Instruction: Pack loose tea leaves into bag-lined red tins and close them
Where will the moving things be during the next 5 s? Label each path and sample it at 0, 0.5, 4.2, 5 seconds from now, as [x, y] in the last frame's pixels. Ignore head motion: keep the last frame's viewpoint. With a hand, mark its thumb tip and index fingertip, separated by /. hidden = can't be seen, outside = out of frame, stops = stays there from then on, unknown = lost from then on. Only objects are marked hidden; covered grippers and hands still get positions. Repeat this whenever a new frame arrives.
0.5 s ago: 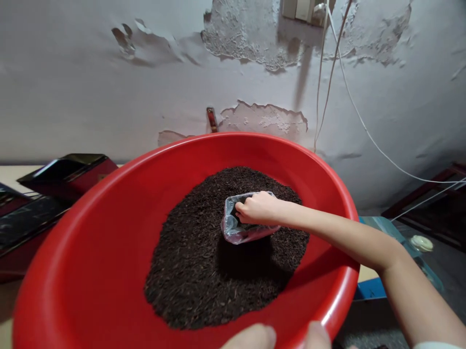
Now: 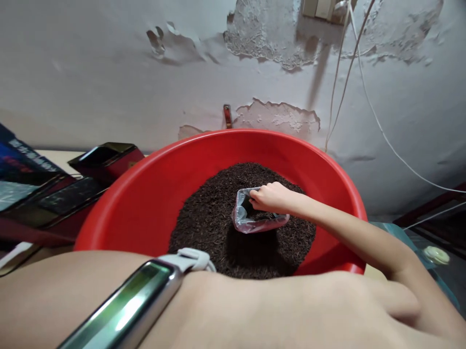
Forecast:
right hand: [252, 200]/[256, 199] [255, 198]/[258, 197] [253, 265]/[261, 254] [242, 300]/[233, 277]

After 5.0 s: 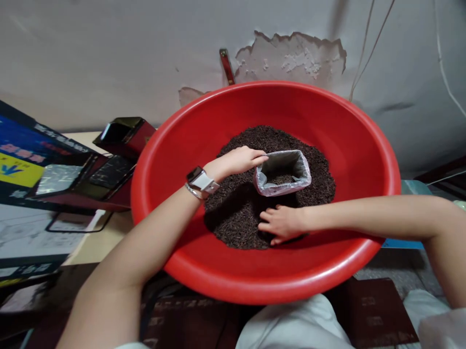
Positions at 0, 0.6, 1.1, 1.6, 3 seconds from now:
right hand: [271, 245]/[261, 230] [252, 223]/[254, 213] [255, 235]/[249, 225] [228, 235]/[216, 207] [282, 244]/[260, 223]

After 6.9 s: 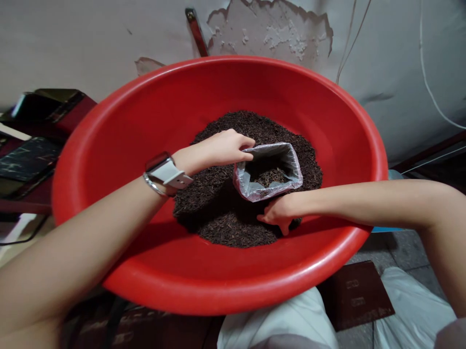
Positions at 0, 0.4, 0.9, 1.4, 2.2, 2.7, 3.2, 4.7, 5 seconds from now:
right hand: [288, 236]/[259, 218] [282, 235]/[257, 221] [262, 232]/[255, 226] [243, 184]/[237, 174] [260, 180]/[261, 178] [230, 206]/[229, 202] [266, 240]/[237, 223] [276, 248]/[255, 242] [287, 225]/[260, 210]

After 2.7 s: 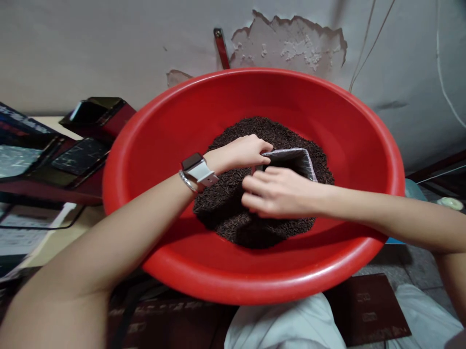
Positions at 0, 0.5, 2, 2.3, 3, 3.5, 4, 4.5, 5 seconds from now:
right hand: [250, 205]/[247, 201] [277, 241]/[249, 223] [288, 249]/[267, 242] [297, 228]/[271, 212] [262, 241]/[250, 236] [263, 170]/[260, 166] [273, 249]/[246, 237] [271, 250]/[260, 237] [239, 214]/[249, 211]

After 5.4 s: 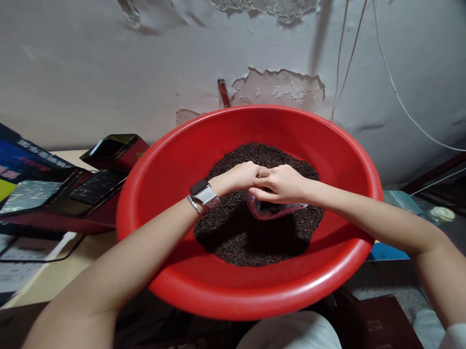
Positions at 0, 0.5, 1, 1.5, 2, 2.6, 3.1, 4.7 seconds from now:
red tin lined with a plastic bag: [277, 197] [277, 195] [278, 197] [279, 194] [277, 196] [274, 186] stops
left hand: [261, 184]/[261, 185] [262, 181]/[259, 183] [261, 183]/[258, 183] [262, 182]/[258, 184] [262, 181]/[259, 185] [253, 192]/[250, 185] [253, 191]/[252, 189] [247, 180]/[248, 177]
right hand: [251, 191]/[261, 191] [269, 269]/[246, 253] [265, 267]/[265, 257] [243, 235]/[256, 231] [251, 192]/[260, 186] [267, 165]/[272, 165] [265, 171]/[278, 174] [266, 171]/[276, 172]

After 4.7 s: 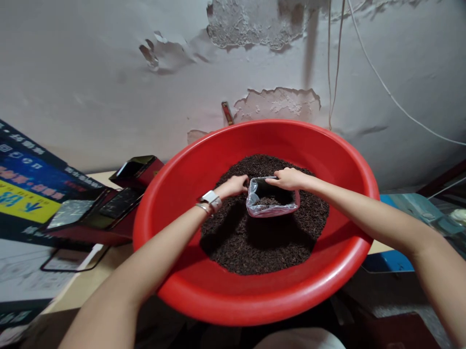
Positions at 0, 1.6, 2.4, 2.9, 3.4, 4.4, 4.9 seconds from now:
left hand: [249, 190]/[250, 187] [261, 176]/[266, 173] [254, 208]/[254, 195] unknown
right hand: [265, 181]/[276, 181] [283, 160]/[285, 158] [286, 162]/[289, 167] unknown

